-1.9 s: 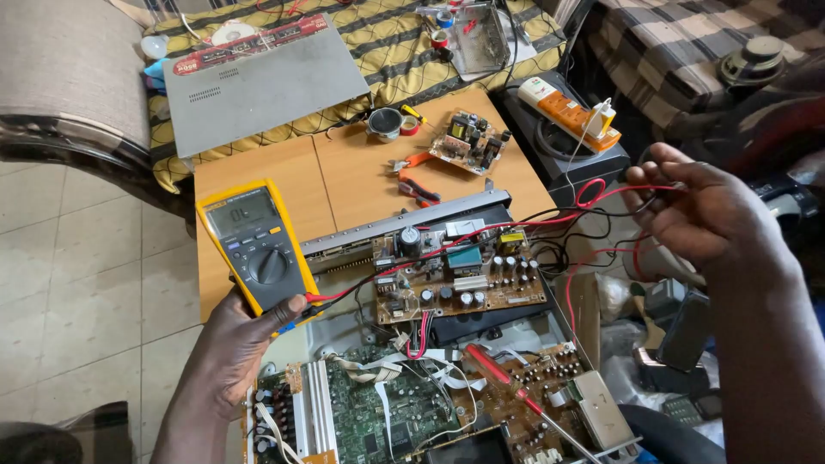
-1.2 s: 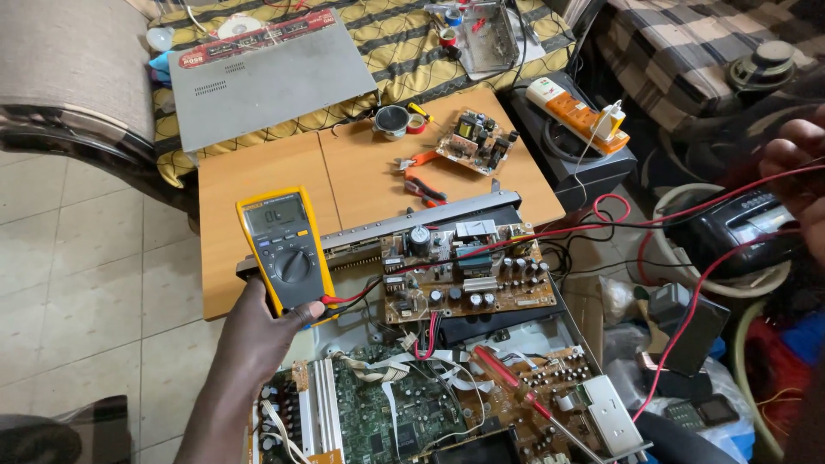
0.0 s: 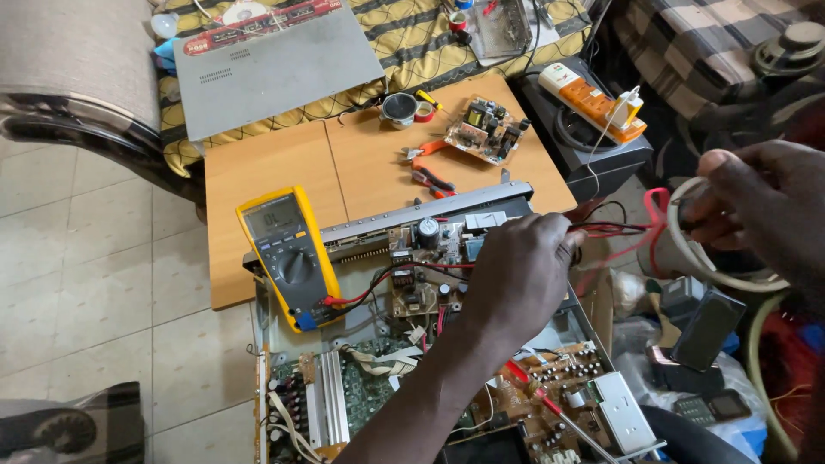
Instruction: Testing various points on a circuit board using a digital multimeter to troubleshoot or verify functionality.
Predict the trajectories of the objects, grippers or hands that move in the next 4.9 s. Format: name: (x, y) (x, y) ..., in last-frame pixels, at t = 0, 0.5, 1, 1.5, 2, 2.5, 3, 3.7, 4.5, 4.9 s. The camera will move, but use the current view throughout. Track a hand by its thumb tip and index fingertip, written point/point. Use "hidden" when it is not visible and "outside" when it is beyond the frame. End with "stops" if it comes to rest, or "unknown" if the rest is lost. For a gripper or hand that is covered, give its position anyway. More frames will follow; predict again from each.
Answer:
red test probe with lead: (606, 228) (565, 177) (594, 247) (650, 239) (608, 189) (472, 286) (507, 214) (532, 258) (628, 310) (614, 161)
black test probe with lead: (612, 224) (568, 245) (598, 260) (644, 235) (611, 198) (481, 261) (503, 237) (520, 258) (619, 274) (664, 190)
left hand: (578, 236)/(563, 251) (551, 252)/(563, 250) (574, 288)/(550, 292) (522, 308)/(526, 305) (557, 226)/(531, 279) (523, 188)/(543, 207) (498, 214)/(504, 255) (489, 296)/(490, 340) (519, 354)/(517, 391) outside
right hand: (710, 152)/(700, 176) (569, 194)/(546, 203) (628, 161)/(618, 164) (750, 132)/(760, 135) (659, 142)/(658, 182) (452, 384)/(496, 400) (519, 258)/(527, 192) (556, 242)/(564, 231) (736, 158)/(722, 172) (716, 135)/(703, 134)

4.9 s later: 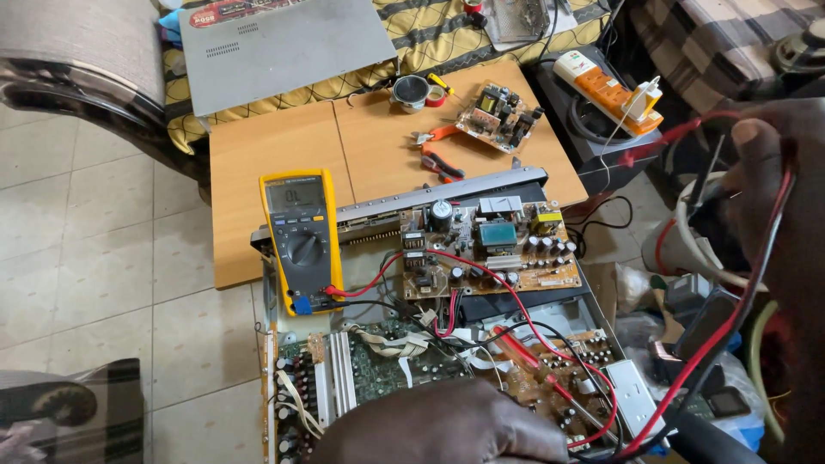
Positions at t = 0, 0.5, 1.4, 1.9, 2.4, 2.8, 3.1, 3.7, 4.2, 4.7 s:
red test probe with lead: (651, 147) (588, 157) (390, 248) (374, 264) (381, 273) (408, 280) (401, 280) (390, 324) (573, 280) (662, 259)
black test probe with lead: (704, 178) (607, 164) (355, 274) (258, 274) (264, 261) (350, 273) (424, 285) (411, 333) (459, 285) (433, 263)
left hand: outside (549, 407)/(487, 418) (328, 233)/(373, 258) (303, 244)/(358, 216) (301, 224)/(373, 199) (358, 237)/(438, 232) (431, 258)/(444, 290) (419, 301)/(471, 242) (500, 273)/(480, 243) (409, 265)/(426, 212)
right hand: (752, 126)/(737, 125) (746, 145)/(708, 127) (504, 307)/(506, 272) (476, 285)/(448, 252) (477, 294)/(444, 272) (463, 423)/(450, 429) (464, 457)/(478, 456) (446, 359)/(430, 329) (580, 269)/(570, 262) (634, 231)/(627, 232)

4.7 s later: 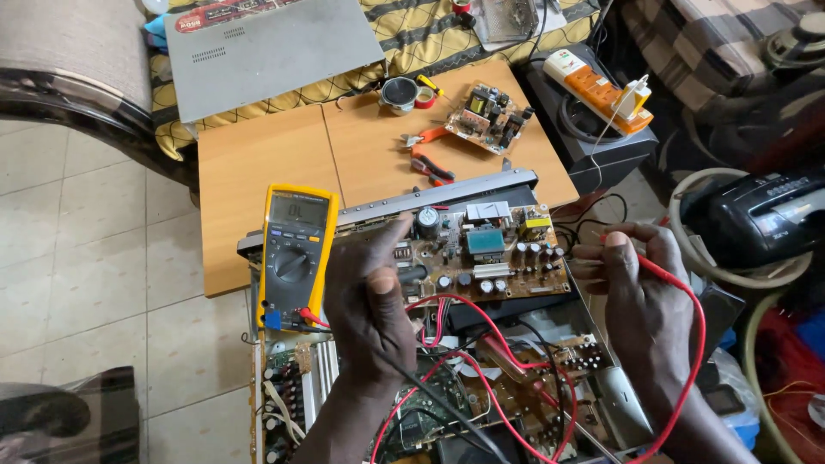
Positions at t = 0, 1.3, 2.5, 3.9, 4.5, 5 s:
red test probe with lead: (644, 263) (623, 260) (593, 281) (548, 320) (529, 321) (565, 304)
black test probe with lead: (407, 275) (476, 273) (462, 223) (421, 299) (425, 274) (431, 297)
brown power supply circuit board with teal block: (480, 255) (483, 252) (499, 215) (492, 224) stops
left hand: (381, 279)/(402, 222) (524, 285)/(473, 234) (473, 251)/(485, 207) (444, 283)/(448, 288) (456, 290)/(457, 273) (466, 292)/(459, 283)
right hand: (616, 235)/(611, 235) (567, 269)/(582, 249) (537, 294)/(555, 276) (539, 318)/(530, 282) (513, 324)/(507, 307) (550, 297)/(544, 287)

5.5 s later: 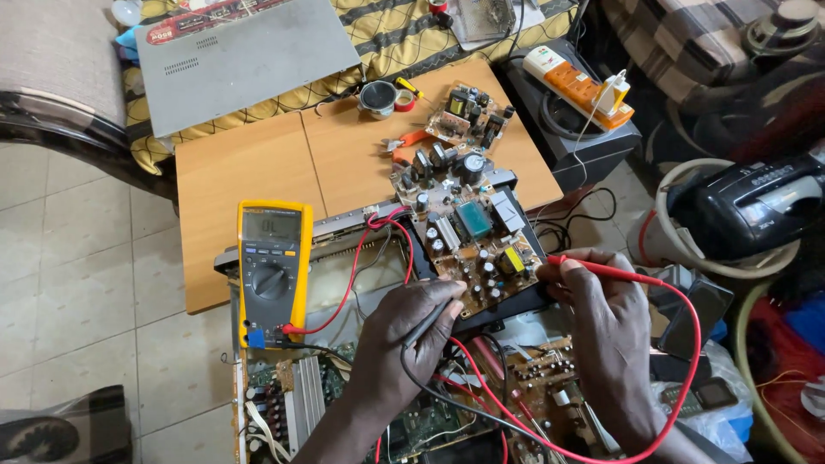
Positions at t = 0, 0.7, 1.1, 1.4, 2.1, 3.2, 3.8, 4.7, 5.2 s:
red test probe with lead: (589, 267) (598, 262) (588, 270) (560, 280) (546, 295) (541, 289) (544, 290) (537, 286) (538, 286)
black test probe with lead: (425, 322) (428, 321) (416, 314) (399, 304) (440, 335) (446, 315) (471, 259) stops
brown power supply circuit board with teal block: (467, 229) (469, 229) (459, 235) (451, 241) (447, 243) (442, 237) stops
left hand: (456, 311)/(461, 284) (456, 310)/(458, 283) (444, 304)/(449, 284) (426, 292)/(427, 266) (475, 328)/(469, 304) (472, 321)/(470, 295) (486, 283)/(480, 278) (482, 286)/(483, 270) (484, 283)/(481, 270)
right hand: (572, 262)/(559, 259) (573, 257)/(564, 255) (568, 266)/(549, 263) (540, 278)/(515, 287) (518, 293)/(510, 293) (513, 288)/(511, 288) stops

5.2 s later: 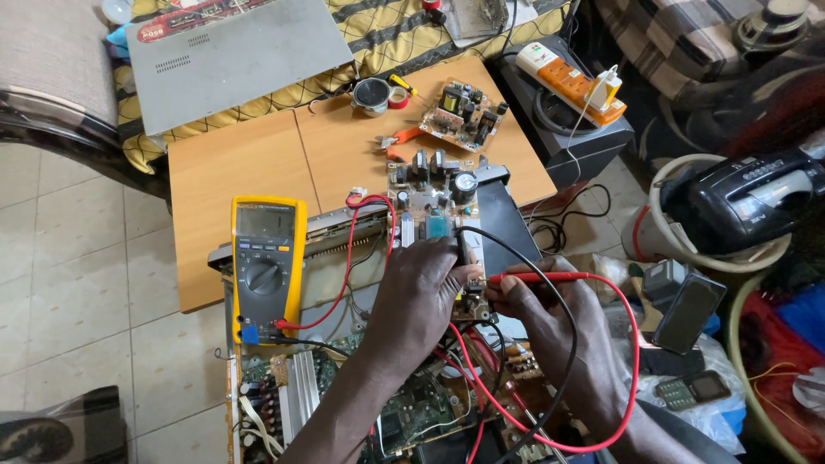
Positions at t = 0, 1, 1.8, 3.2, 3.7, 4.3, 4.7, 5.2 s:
red test probe with lead: (531, 277) (531, 278) (529, 283) (516, 292) (515, 292) (515, 292) (515, 299) (515, 299)
right hand: (507, 277)/(504, 279) (507, 277)/(500, 277) (496, 284)/(496, 291) (484, 292)/(494, 290) (486, 293)/(495, 289) (483, 291)/(494, 291) (486, 299)/(490, 292) (485, 300)/(490, 293)

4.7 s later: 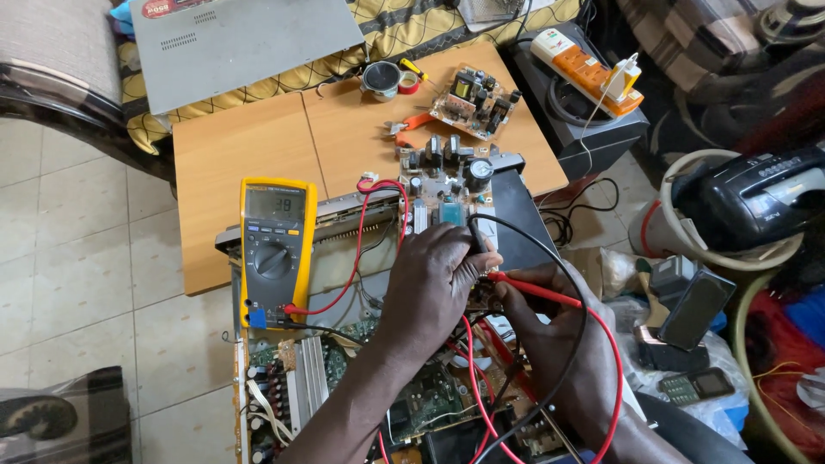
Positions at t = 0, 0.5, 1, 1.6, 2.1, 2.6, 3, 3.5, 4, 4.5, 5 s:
red test probe with lead: (531, 289) (531, 289) (532, 289) (532, 291) (531, 291) (533, 291) (537, 294) (538, 293) (537, 291) (551, 285) (555, 284)
black test probe with lead: (477, 235) (478, 235) (478, 234) (479, 238) (478, 239) (478, 238) (477, 238) (475, 236) (473, 234) (458, 232) (472, 258)
left hand: (498, 262)/(485, 256) (500, 261)/(488, 255) (501, 261)/(487, 258) (500, 261)/(489, 255) (500, 265)/(492, 252) (502, 266)/(492, 256) (506, 266)/(494, 263) (501, 265)/(489, 260) (501, 263)/(489, 259) (487, 252)/(478, 255) (489, 273)/(484, 273)
right hand: (501, 288)/(505, 282) (500, 289)/(504, 282) (500, 287)/(502, 283) (498, 289)/(500, 285) (499, 290)/(505, 285) (501, 291)/(509, 291) (502, 293)/(511, 292) (499, 292)/(505, 295) (499, 299)/(512, 282) (514, 285)/(520, 276) (523, 285)/(528, 276)

